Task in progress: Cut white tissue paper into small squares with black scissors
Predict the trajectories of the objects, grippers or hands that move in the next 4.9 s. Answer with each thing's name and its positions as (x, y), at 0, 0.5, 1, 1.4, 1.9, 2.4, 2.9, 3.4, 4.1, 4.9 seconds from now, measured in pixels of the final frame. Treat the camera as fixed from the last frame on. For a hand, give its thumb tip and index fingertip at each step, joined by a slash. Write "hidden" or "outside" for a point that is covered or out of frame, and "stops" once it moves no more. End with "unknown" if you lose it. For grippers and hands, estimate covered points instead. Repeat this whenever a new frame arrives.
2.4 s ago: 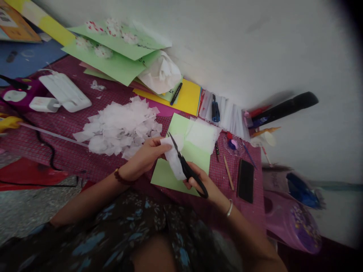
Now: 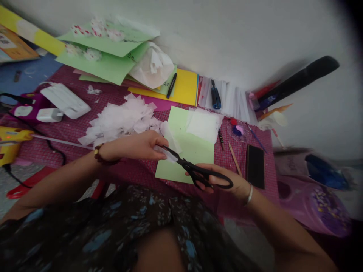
black scissors: (194, 170) (195, 163) (190, 173) (192, 172) (190, 170) (189, 169) (187, 164) (192, 171) (191, 170) (189, 168)
white tissue paper strip: (166, 153) (163, 142) (155, 144) (158, 145) (164, 149) (166, 147) (173, 154) (157, 142) (161, 147) (165, 147)
left hand: (163, 156)/(166, 159) (165, 154)/(170, 153) (162, 147)/(157, 121) (168, 154)/(165, 128) (174, 158)/(172, 135) (164, 145)/(164, 149) (173, 155)/(171, 158) (159, 141)/(159, 140) (161, 143)/(162, 142) (164, 146)/(165, 146)
right hand: (208, 180)/(188, 175) (210, 175)/(188, 172) (207, 187)/(185, 180) (209, 183)/(187, 178) (202, 178)/(183, 177) (205, 179)/(184, 177) (199, 174)/(179, 173) (209, 186)/(186, 174) (205, 183)/(184, 174) (203, 180)/(183, 171)

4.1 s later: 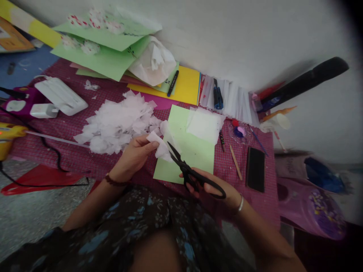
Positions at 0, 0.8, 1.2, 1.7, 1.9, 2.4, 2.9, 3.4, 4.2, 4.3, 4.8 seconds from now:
black scissors: (191, 173) (188, 171) (186, 168) (188, 169) (195, 170) (198, 173) (220, 162) (218, 170) (211, 168) (199, 166) (179, 145)
white tissue paper strip: (161, 147) (164, 148) (169, 155) (167, 150) (164, 142) (184, 154) (184, 154) (184, 154) (171, 130) (158, 130) (143, 122)
left hand: (160, 144)/(161, 143) (163, 147)/(164, 147) (169, 154)/(169, 157) (166, 147)/(167, 144) (165, 141)/(166, 138) (177, 136)/(180, 131) (181, 155)/(170, 160) (186, 142)/(180, 140) (171, 134)/(172, 121) (164, 137)/(166, 117) (144, 135)/(153, 110)
right hand: (205, 187)/(184, 176) (203, 185)/(182, 173) (202, 178)/(176, 175) (204, 181)/(178, 173) (211, 184)/(187, 172) (214, 187)/(190, 178) (231, 177)/(207, 165) (228, 174)/(206, 175) (217, 187)/(203, 167) (203, 186)/(191, 164) (176, 159)/(168, 145)

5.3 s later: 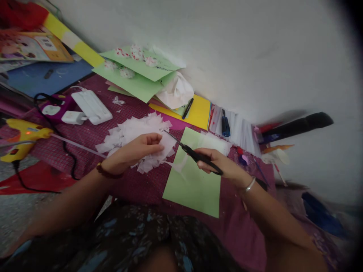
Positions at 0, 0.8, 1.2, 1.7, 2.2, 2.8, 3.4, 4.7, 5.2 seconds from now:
black scissors: (194, 154) (190, 156) (191, 155) (187, 160) (209, 155) (224, 181) (194, 176) (190, 174) (186, 165)
white tissue paper strip: (167, 142) (165, 140) (157, 140) (159, 143) hidden hidden hidden hidden hidden
white tissue paper strip: (178, 166) (178, 166) (178, 166) (178, 166) (178, 166) (170, 164) (165, 145) (162, 148) (161, 150)
left hand: (166, 148)/(166, 144) (165, 145)/(164, 148) (157, 144)/(152, 149) (161, 148)/(158, 151) (146, 129)/(144, 132) (191, 154)/(186, 154) (168, 154)/(167, 154) (164, 152)/(158, 156) (162, 156)/(160, 159)
right hand: (194, 164)/(189, 159) (195, 168)/(184, 158) (196, 167)/(182, 157) (185, 172)/(179, 160) (224, 171)/(201, 160) (235, 198)/(216, 179) (190, 192)/(181, 168) (187, 187)/(179, 168) (187, 178)/(180, 167)

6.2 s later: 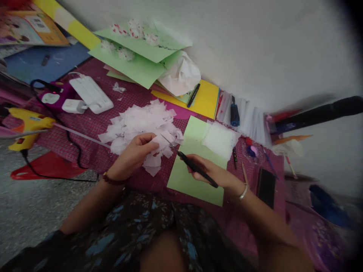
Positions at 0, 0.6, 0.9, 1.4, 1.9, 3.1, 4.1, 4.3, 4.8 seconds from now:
black scissors: (191, 163) (190, 155) (189, 152) (190, 153) (194, 153) (191, 162) (191, 160) stops
white tissue paper strip: (162, 141) (167, 145) (166, 142) (165, 136) (163, 129) (163, 142) (166, 141) (166, 142) (167, 145)
left hand: (161, 145)/(158, 148) (164, 150)/(165, 152) (163, 147)/(162, 148) (162, 142)/(160, 143) (158, 138)/(154, 139) (157, 146)/(163, 142) (160, 146)/(163, 142) (161, 148)/(164, 143) (163, 150)/(166, 147)
right hand: (190, 177)/(181, 162) (197, 168)/(185, 164) (195, 164)/(187, 162) (196, 166)/(184, 159) (201, 165)/(186, 157) (198, 175)/(182, 168) (197, 171)/(183, 165) (192, 174)/(180, 165) (193, 168)/(182, 163)

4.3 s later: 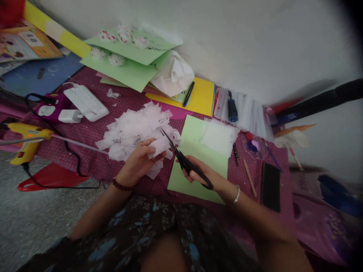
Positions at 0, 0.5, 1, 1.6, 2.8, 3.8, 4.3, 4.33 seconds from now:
black scissors: (184, 162) (185, 160) (191, 164) (187, 164) (186, 162) (200, 173) stops
white tissue paper strip: (161, 145) (162, 148) (156, 136) (159, 143) (161, 144) (165, 150) (169, 152) (169, 154)
left hand: (157, 151)/(160, 146) (159, 153)/(162, 150) (156, 143)/(153, 143) (162, 149)/(162, 149) (162, 150)/(163, 150) (165, 158)/(169, 144) (168, 158)/(165, 146) (169, 159)/(165, 148)
right hand: (189, 175)/(179, 167) (190, 169)/(180, 164) (195, 177)/(183, 167) (184, 179)/(179, 163) (182, 172)/(180, 162) (210, 179)/(205, 170) (168, 158)/(172, 156) (168, 158)/(172, 157)

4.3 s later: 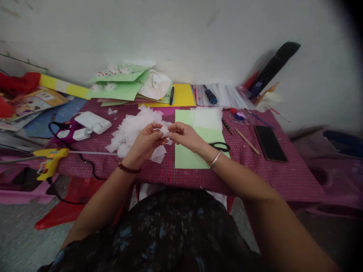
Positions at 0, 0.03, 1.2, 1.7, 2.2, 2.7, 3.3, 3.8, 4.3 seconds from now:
left hand: (165, 134)/(161, 128) (166, 135)/(161, 129) (146, 131)/(153, 123) (144, 122)/(147, 124) (168, 131)/(170, 130) (174, 131)/(169, 129) (174, 132)/(173, 132) (176, 129)/(180, 119) (174, 129)/(179, 120)
right hand: (165, 135)/(169, 134) (166, 135)/(169, 135) (171, 122)/(170, 117) (186, 125)/(183, 125) (186, 129)/(184, 129) (180, 125)/(180, 124) (178, 129)/(181, 131) (179, 125)/(183, 128) (179, 125)/(182, 128)

